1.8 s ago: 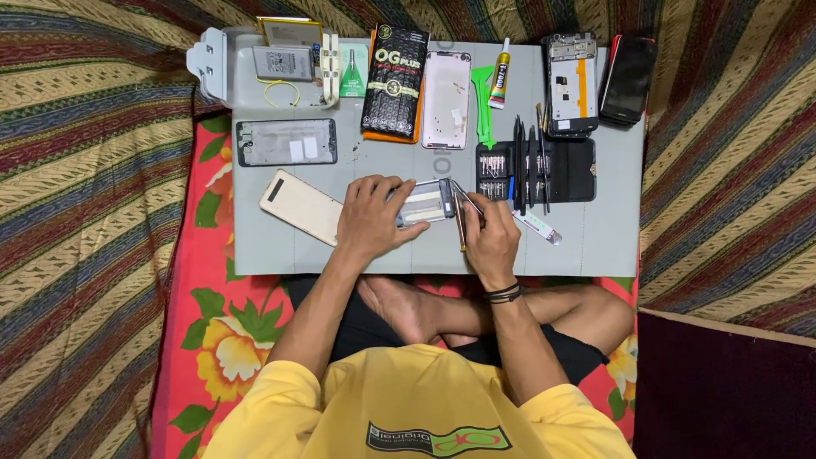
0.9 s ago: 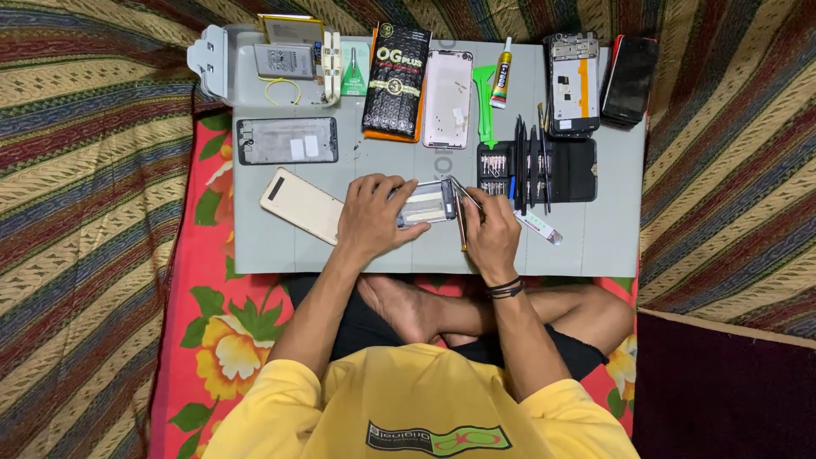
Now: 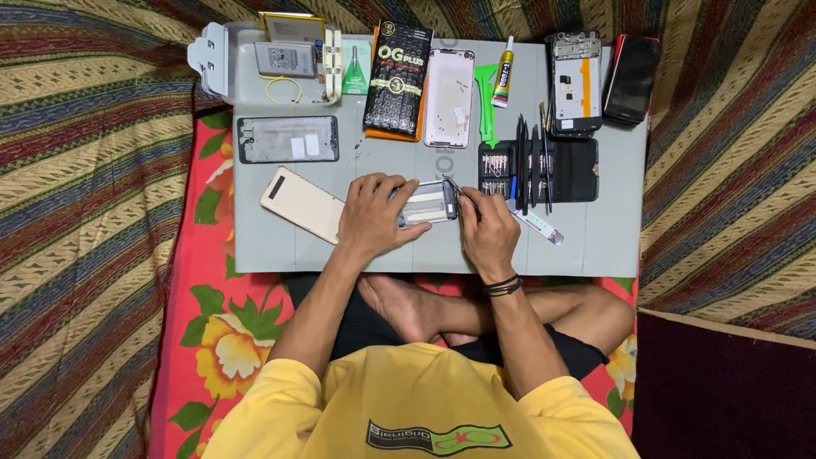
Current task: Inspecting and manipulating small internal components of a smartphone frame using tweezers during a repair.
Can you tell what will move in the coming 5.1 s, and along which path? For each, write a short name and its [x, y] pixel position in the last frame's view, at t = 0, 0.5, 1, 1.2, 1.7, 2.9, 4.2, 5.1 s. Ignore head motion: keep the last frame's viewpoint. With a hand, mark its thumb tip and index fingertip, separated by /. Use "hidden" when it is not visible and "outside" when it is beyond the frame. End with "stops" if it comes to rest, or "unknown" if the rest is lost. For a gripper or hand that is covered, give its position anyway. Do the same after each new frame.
metal tweezers: [464, 196] [473, 176] [475, 142] [487, 157] [479, 203] [459, 187] stops
copper-coloured precision screwdriver: [460, 226] [460, 226] [460, 226] [460, 226] [460, 226] [466, 215] [476, 212] [468, 194]
right hand: [463, 198]/[463, 190] [478, 178]/[478, 171] [477, 150]/[481, 142] [493, 168]/[491, 155] [475, 210]/[483, 204] [471, 226]/[479, 239] [474, 213]/[481, 219] [468, 197]/[476, 206]

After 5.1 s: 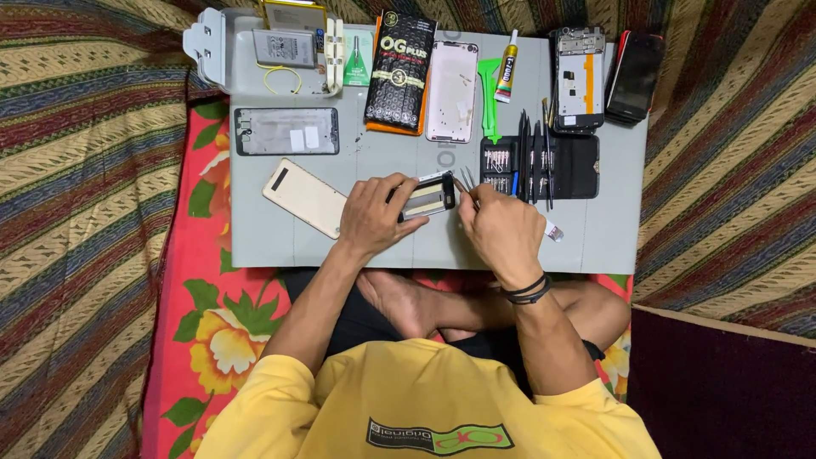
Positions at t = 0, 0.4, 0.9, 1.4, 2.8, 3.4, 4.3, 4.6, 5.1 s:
copper-coloured precision screwdriver: [469, 193] [467, 190] [468, 190] [464, 186] [461, 180] [460, 179] [461, 178] [486, 184] [475, 200]
right hand: [469, 195]/[477, 205] [466, 191]/[478, 200] [467, 190]/[481, 207] [465, 189]/[479, 201] [464, 182]/[476, 189] [463, 176]/[477, 191] [464, 180]/[475, 184] [480, 190]/[488, 183] [478, 203]/[474, 204]

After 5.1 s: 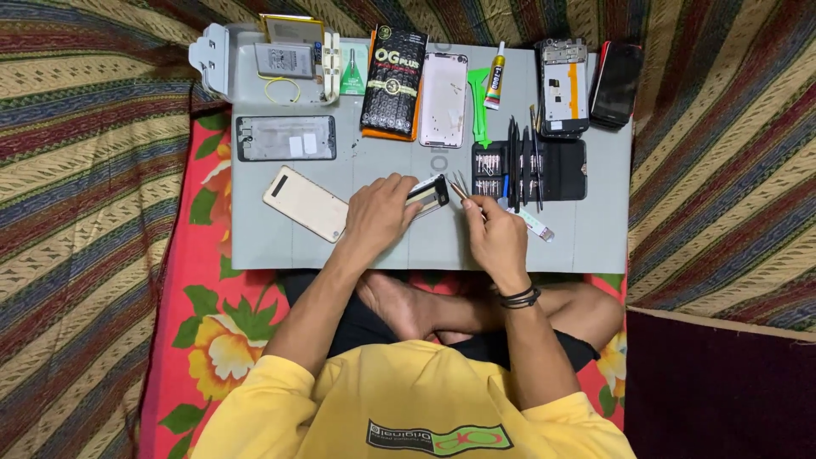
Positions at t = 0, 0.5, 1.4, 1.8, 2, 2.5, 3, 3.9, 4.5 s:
copper-coloured precision screwdriver: [468, 201] [464, 199] [454, 191] [455, 192] [464, 199] [465, 196] [460, 194] [451, 188] [449, 186]
right hand: [471, 204]/[467, 205] [466, 202]/[462, 203] [459, 195]/[458, 192] [457, 197]/[457, 190] [461, 200]/[459, 195] [458, 196]/[456, 188] [457, 195]/[454, 188] [454, 190]/[462, 200] [456, 190]/[469, 206]

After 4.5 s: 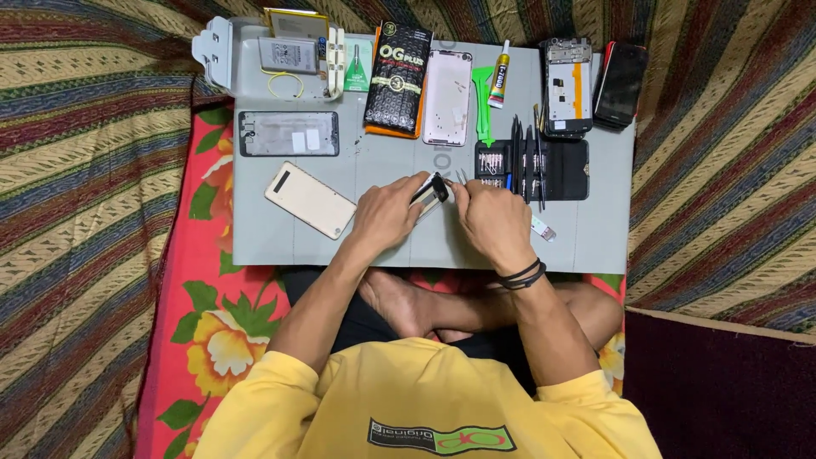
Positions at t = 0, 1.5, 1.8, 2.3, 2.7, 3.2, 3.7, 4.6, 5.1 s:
right hand: [460, 188]/[472, 204] [454, 184]/[461, 192] [458, 189]/[467, 196] [456, 190]/[459, 181] [456, 188]/[459, 180] [457, 192]/[453, 183] [456, 186]/[465, 192] [455, 183]/[458, 176] [455, 182]/[454, 177]

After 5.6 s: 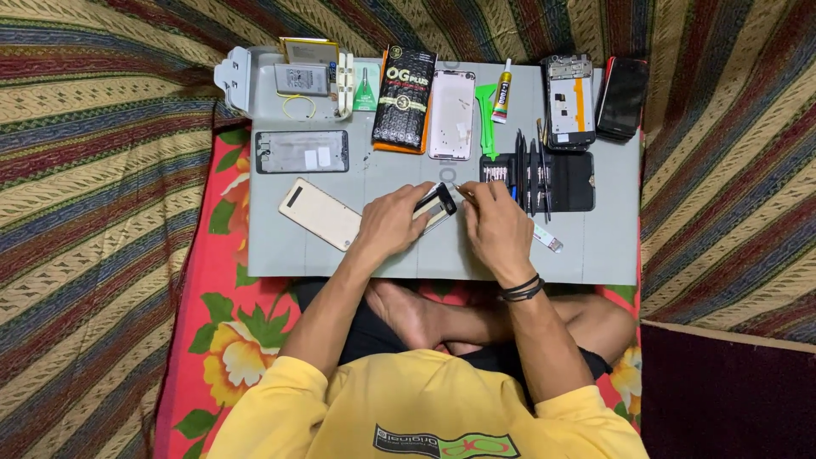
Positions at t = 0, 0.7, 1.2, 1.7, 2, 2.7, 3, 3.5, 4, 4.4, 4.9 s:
copper-coloured precision screwdriver: [467, 196] [465, 150] [458, 148] [475, 184] [472, 207] [469, 206] [456, 201] stops
left hand: [424, 215]/[429, 185] [423, 215]/[425, 186] [423, 215]/[425, 188] [436, 230]/[423, 186] [433, 228]/[424, 183] [433, 228]/[427, 182] [435, 229]/[427, 183] [434, 229]/[427, 184] [432, 229]/[426, 183] [432, 229]/[426, 184] [430, 215]/[428, 184]
right hand: [469, 203]/[463, 193] [471, 158]/[464, 147] [469, 152]/[456, 137] [470, 189]/[471, 179] [467, 208]/[468, 205] [464, 204]/[467, 205] [459, 205]/[461, 205] [461, 202]/[470, 214] [456, 198]/[463, 204] [457, 200]/[470, 206] [454, 206]/[465, 198]

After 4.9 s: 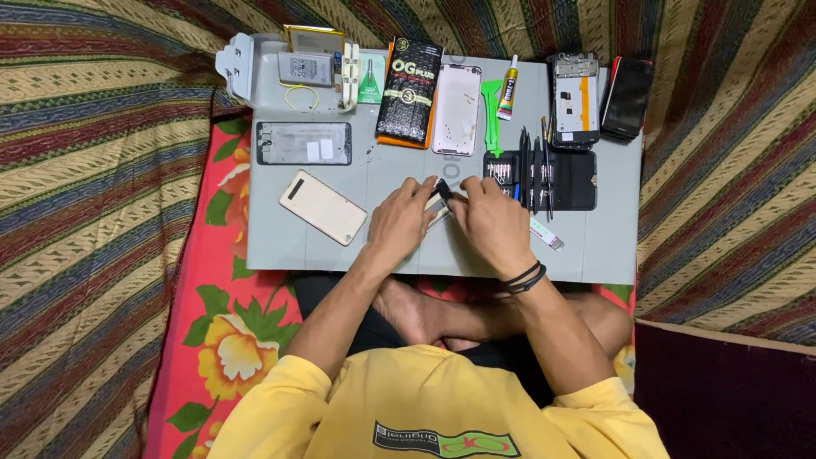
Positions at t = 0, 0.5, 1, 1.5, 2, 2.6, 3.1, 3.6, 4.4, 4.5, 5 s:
copper-coloured precision screwdriver: [460, 198] [467, 191] [458, 195] [461, 195] [457, 195] [485, 199] [468, 142] [480, 138] [479, 219] [479, 219] [474, 214]
right hand: [457, 202]/[468, 195] [466, 194]/[471, 188] [461, 199]/[467, 197] [464, 197]/[474, 197] [466, 200]/[467, 201] [484, 203]/[481, 190] [470, 148]/[465, 134] [481, 147]/[483, 127] [476, 222]/[481, 223] stops

